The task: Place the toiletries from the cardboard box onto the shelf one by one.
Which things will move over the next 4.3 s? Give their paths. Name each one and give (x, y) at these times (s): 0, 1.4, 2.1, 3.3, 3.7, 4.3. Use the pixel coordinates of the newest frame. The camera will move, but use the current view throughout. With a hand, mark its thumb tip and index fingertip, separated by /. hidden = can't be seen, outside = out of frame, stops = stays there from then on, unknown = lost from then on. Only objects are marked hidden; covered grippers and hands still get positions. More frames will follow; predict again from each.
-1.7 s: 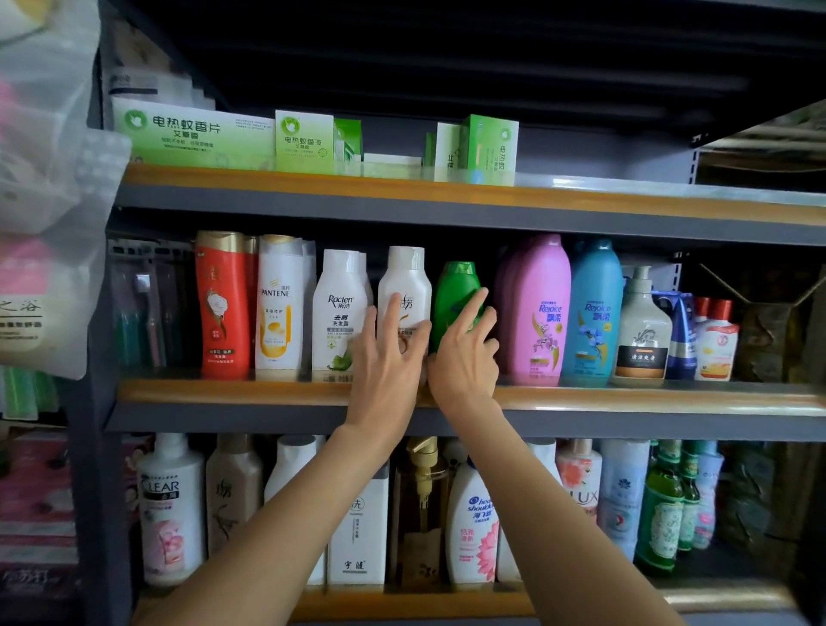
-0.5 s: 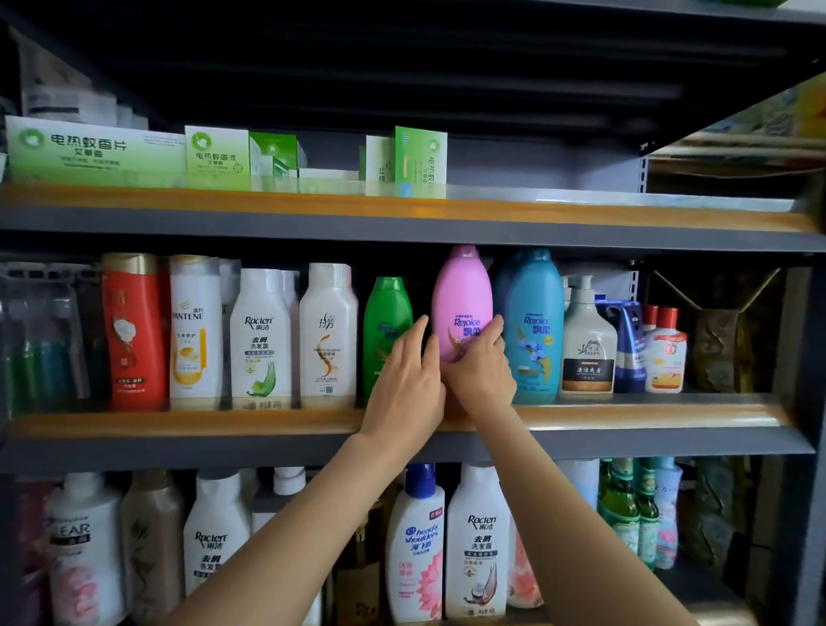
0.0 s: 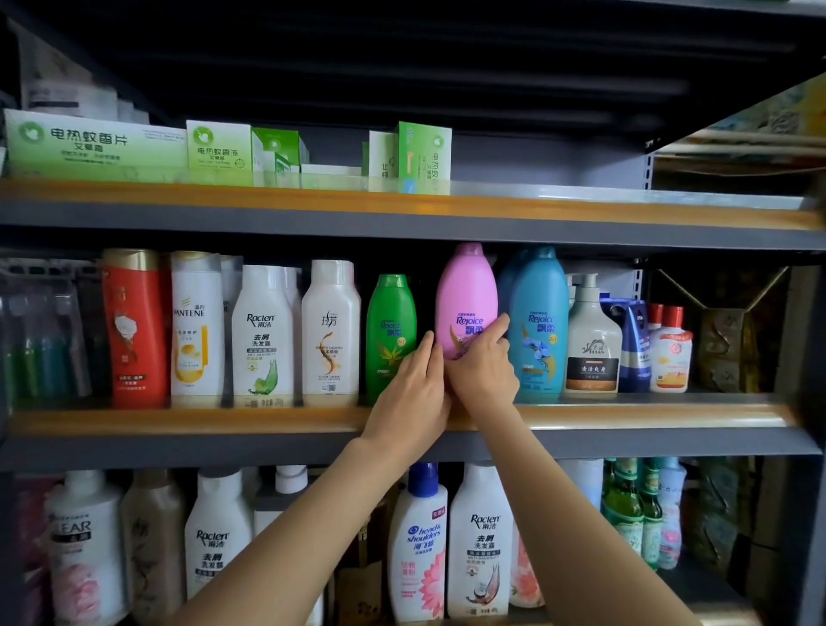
left hand: (432, 409)/(429, 365) (426, 376)/(420, 334) (419, 394)/(412, 371) (460, 379)/(439, 356) (413, 390)/(402, 364) (346, 368)/(350, 318)
right hand: (438, 342)/(507, 312) (426, 356)/(496, 327) (432, 353)/(507, 313) (437, 351)/(480, 334) (427, 347)/(496, 299) (395, 323)/(388, 271)

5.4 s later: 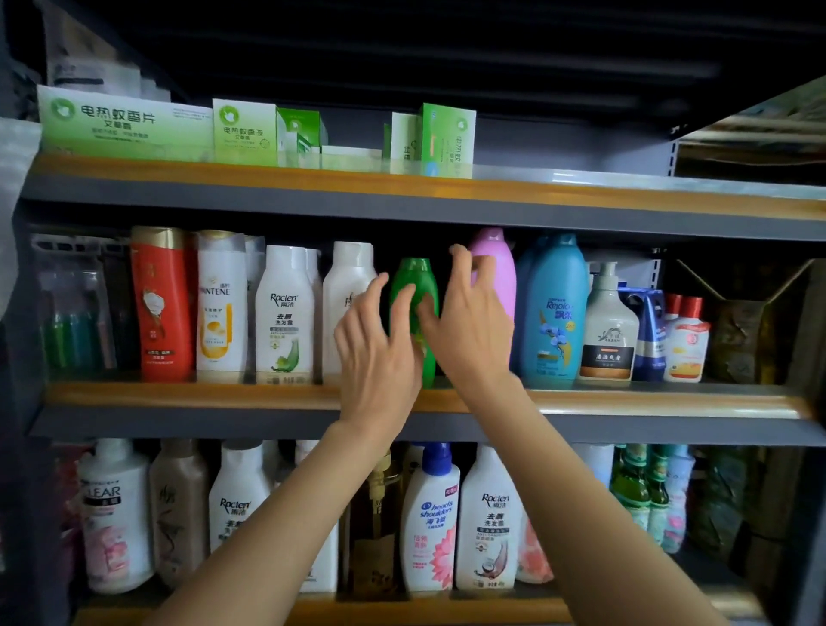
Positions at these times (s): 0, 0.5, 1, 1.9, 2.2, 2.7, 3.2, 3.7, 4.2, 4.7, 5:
left hand: (401, 341)/(404, 288) (490, 364)/(502, 316) (495, 349)/(507, 311) (496, 338)/(478, 275) (494, 343)/(474, 281) (537, 339)/(511, 291) (547, 336)/(520, 283) (543, 337)/(522, 283) (555, 341)/(552, 284) (565, 358)/(548, 287) (558, 366)/(547, 287)
right hand: (430, 290)/(454, 247) (511, 331)/(597, 284) (509, 326)/(583, 287) (512, 330)/(586, 285) (512, 327)/(595, 280) (577, 268)/(565, 272) (575, 252)/(544, 276) (575, 242)/(542, 273) (584, 233)/(536, 271) (560, 292)/(577, 252) (535, 321)/(571, 259)

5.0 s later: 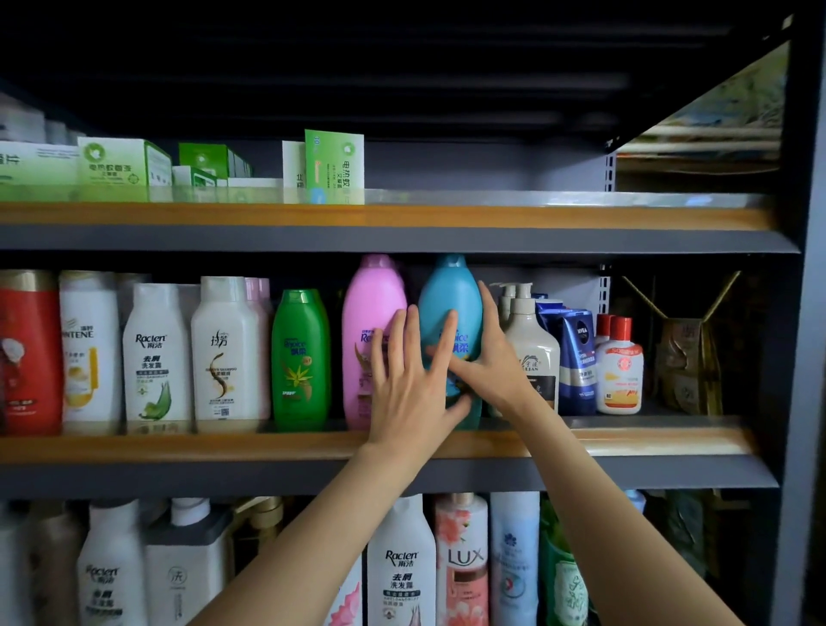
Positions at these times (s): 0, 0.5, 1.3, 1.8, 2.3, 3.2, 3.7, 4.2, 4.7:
left hand: (462, 401)/(442, 315) (416, 395)/(405, 338) (383, 429)/(376, 404) (270, 427)/(286, 387) (299, 413)/(286, 398) (347, 385)/(339, 346) (371, 403)/(350, 359) (367, 393)/(342, 339) (369, 406)/(338, 341)
right hand: (425, 352)/(474, 282) (427, 377)/(471, 296) (413, 396)/(429, 368) (332, 401)/(344, 367) (311, 392)/(329, 379) (377, 340)/(406, 291) (382, 360)/(396, 363) (382, 369)/(368, 383) (375, 365)/(370, 380)

